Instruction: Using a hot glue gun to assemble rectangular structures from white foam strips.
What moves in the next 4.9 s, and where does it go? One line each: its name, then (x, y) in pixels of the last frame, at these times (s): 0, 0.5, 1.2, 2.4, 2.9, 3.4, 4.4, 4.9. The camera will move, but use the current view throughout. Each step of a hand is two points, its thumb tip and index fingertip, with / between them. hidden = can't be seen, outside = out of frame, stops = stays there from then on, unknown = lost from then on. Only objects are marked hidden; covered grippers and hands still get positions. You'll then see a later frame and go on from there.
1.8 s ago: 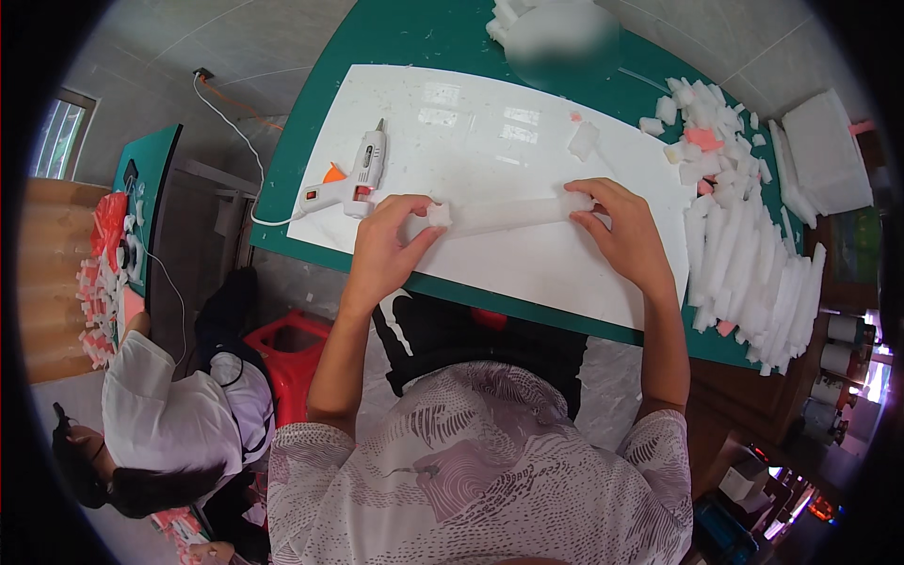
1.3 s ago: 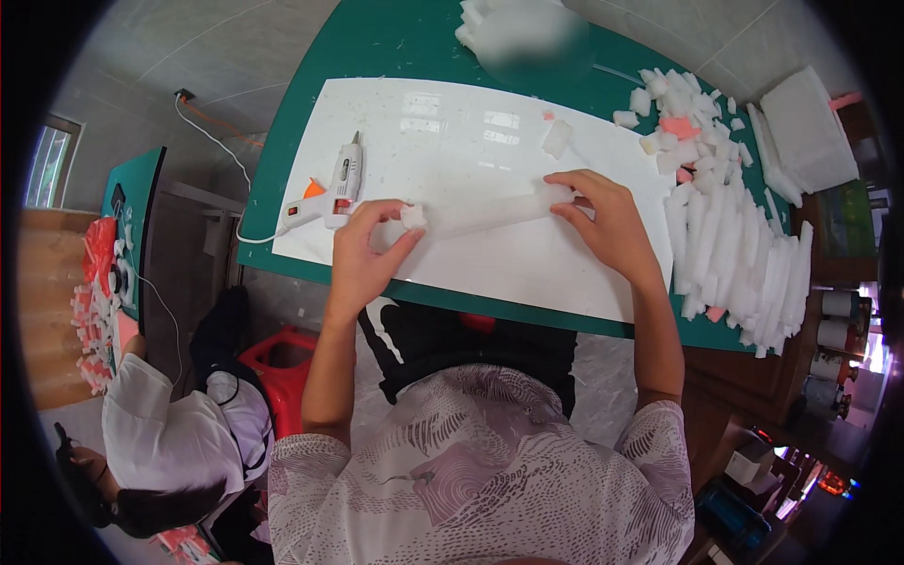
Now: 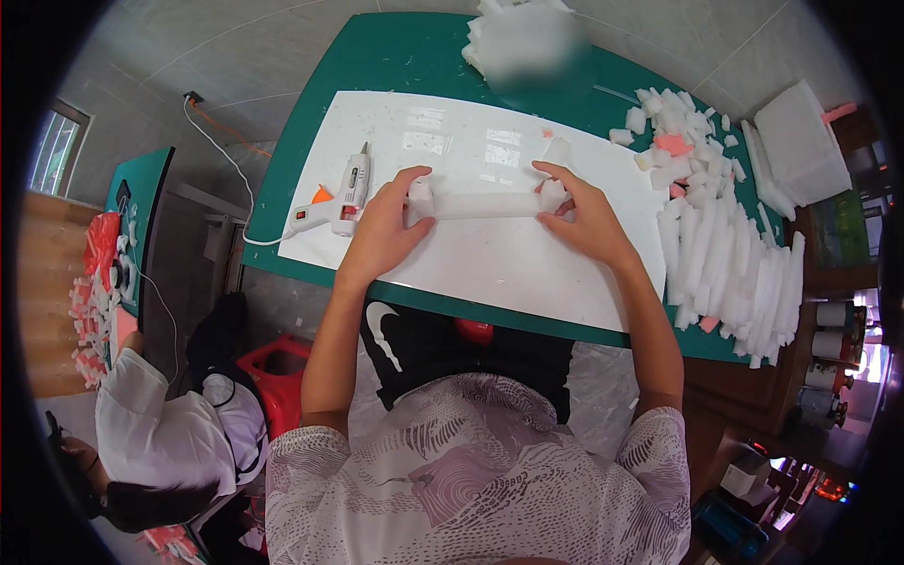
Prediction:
white hot glue gun: (347, 196) (347, 196) (347, 196) (347, 196) (347, 196) (350, 198) (405, 248) (408, 246)
white foam strip with end blocks: (486, 203) (487, 211) (506, 210) (528, 224) (529, 226) (514, 222) (551, 230) (553, 228)
plain white foam strip: hidden hidden (470, 231) (466, 131) (501, 158) stops
left hand: (428, 220)/(425, 169) (425, 227)/(414, 171) (410, 241)/(389, 170) (393, 163)/(393, 139) (316, 208)/(330, 170) (322, 233)/(327, 197) (376, 266)/(379, 239) (377, 264)/(379, 240)
right hand: (542, 217)/(533, 165) (550, 223)/(547, 163) (563, 225)/(576, 166) (586, 251)/(595, 205) (587, 253)/(596, 213) (520, 256)/(533, 215) (470, 233)/(477, 210) (473, 232)/(478, 209)

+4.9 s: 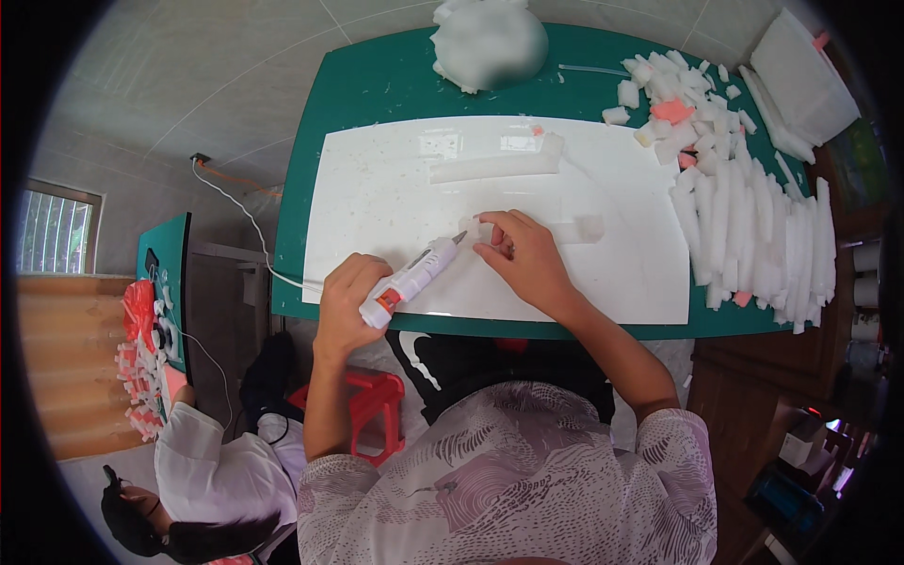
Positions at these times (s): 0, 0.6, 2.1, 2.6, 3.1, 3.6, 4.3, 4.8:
white hot glue gun: (405, 282) (429, 303) (461, 290) (441, 301) (419, 292) (337, 304) (341, 230) (335, 230)
white foam strip with end blocks: (557, 230) (527, 230) (480, 241) stops
plain white foam strip: (493, 167) (493, 167) (493, 167) (493, 167) (493, 167) (493, 167) (492, 147) (467, 206)
left hand: (390, 298)/(387, 275) (412, 311)/(415, 281) (446, 304)/(448, 275) (438, 314)/(440, 284) (407, 313)/(410, 282) (349, 314)/(340, 288) (337, 253)/(327, 228) (359, 229)/(358, 213)
right hand: (478, 249)/(479, 225) (582, 247)/(585, 207) (708, 319)/(732, 287) (675, 319)/(692, 273) (725, 306)/(680, 244) (644, 269)/(641, 227) (552, 172)/(542, 150) (545, 233)/(537, 212)

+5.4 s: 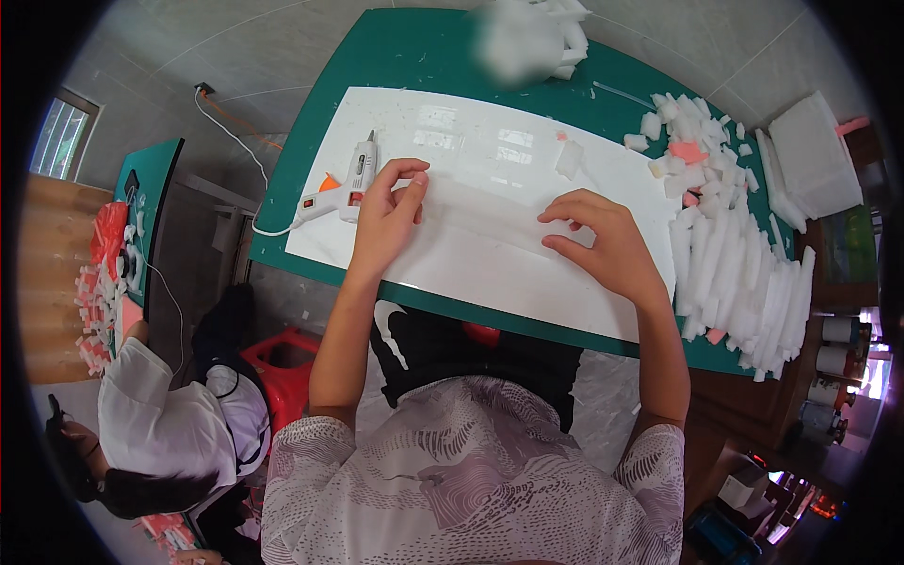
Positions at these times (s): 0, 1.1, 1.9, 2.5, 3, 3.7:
white foam strip with end blocks: (480, 227) (486, 230) (490, 230) stops
plain white foam strip: (483, 205) (492, 212) (495, 214) stops
left hand: (421, 177)/(425, 166) (428, 188)/(432, 176) (438, 192)/(436, 181) (443, 205)/(433, 185) (446, 203)/(440, 183) (435, 197)/(430, 187)

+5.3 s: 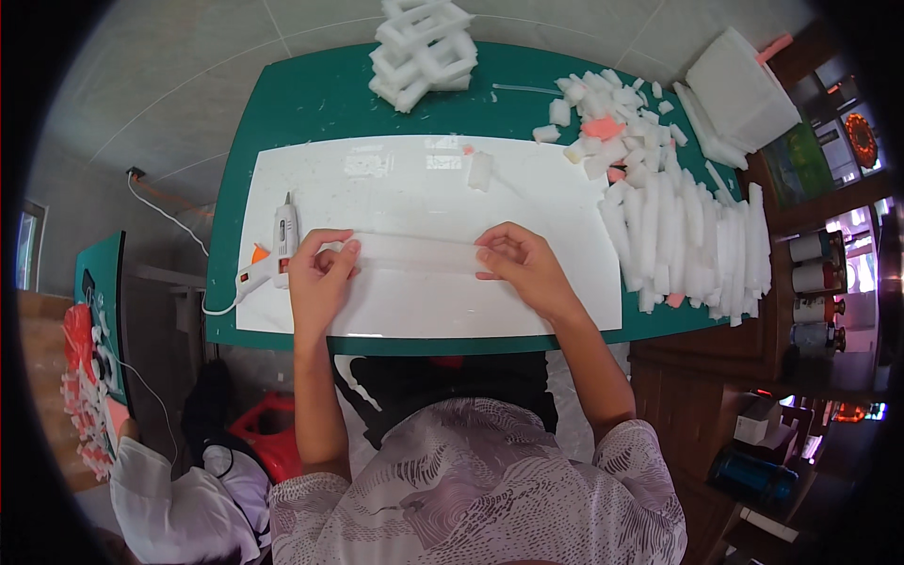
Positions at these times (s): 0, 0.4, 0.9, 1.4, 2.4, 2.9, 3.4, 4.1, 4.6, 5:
white foam strip with end blocks: (415, 263) (418, 264) (419, 260) (432, 267) (445, 323) (441, 280) outside (423, 20) (428, 26) (428, 26)
plain white foam strip: (415, 249) (418, 249) (419, 242) (427, 225) (442, 274) (429, 232) outside (407, 5) (413, 11) (413, 11)
left hand: (353, 241)/(348, 235) (356, 243)/(351, 235) (355, 242)/(347, 226) (362, 268)/(343, 223) (382, 337)/(351, 271) (366, 312)/(322, 240) (381, 9)/outside (417, 38)/(352, 9) (378, 89)/(348, 57) (410, 239)/(406, 221)
right hand: (477, 251)/(474, 246) (481, 251)/(477, 244) (487, 257)/(487, 219) (501, 246)/(501, 207) (500, 324)/(499, 253) (531, 303)/(539, 240) (529, 289)/(532, 261) (530, 288)/(529, 268) (527, 289)/(527, 271) (656, 274)/(676, 257)

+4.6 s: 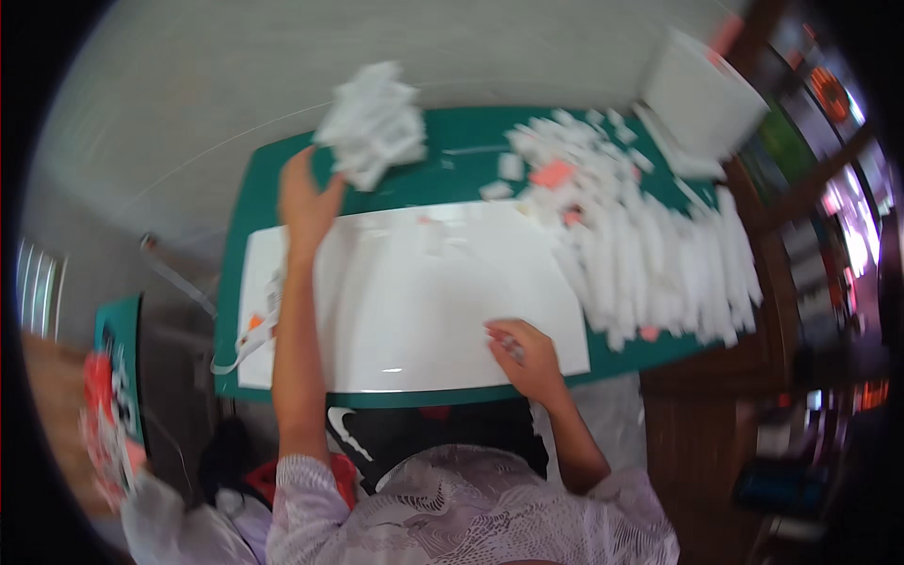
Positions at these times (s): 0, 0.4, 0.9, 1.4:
left hand: (331, 174)/(302, 147) (370, 308)/(365, 292) (392, 345)/(392, 328) (394, 348)/(394, 331)
right hand: (487, 342)/(485, 325) (614, 309)/(632, 288) (689, 273)/(704, 261) (645, 267)/(649, 233)

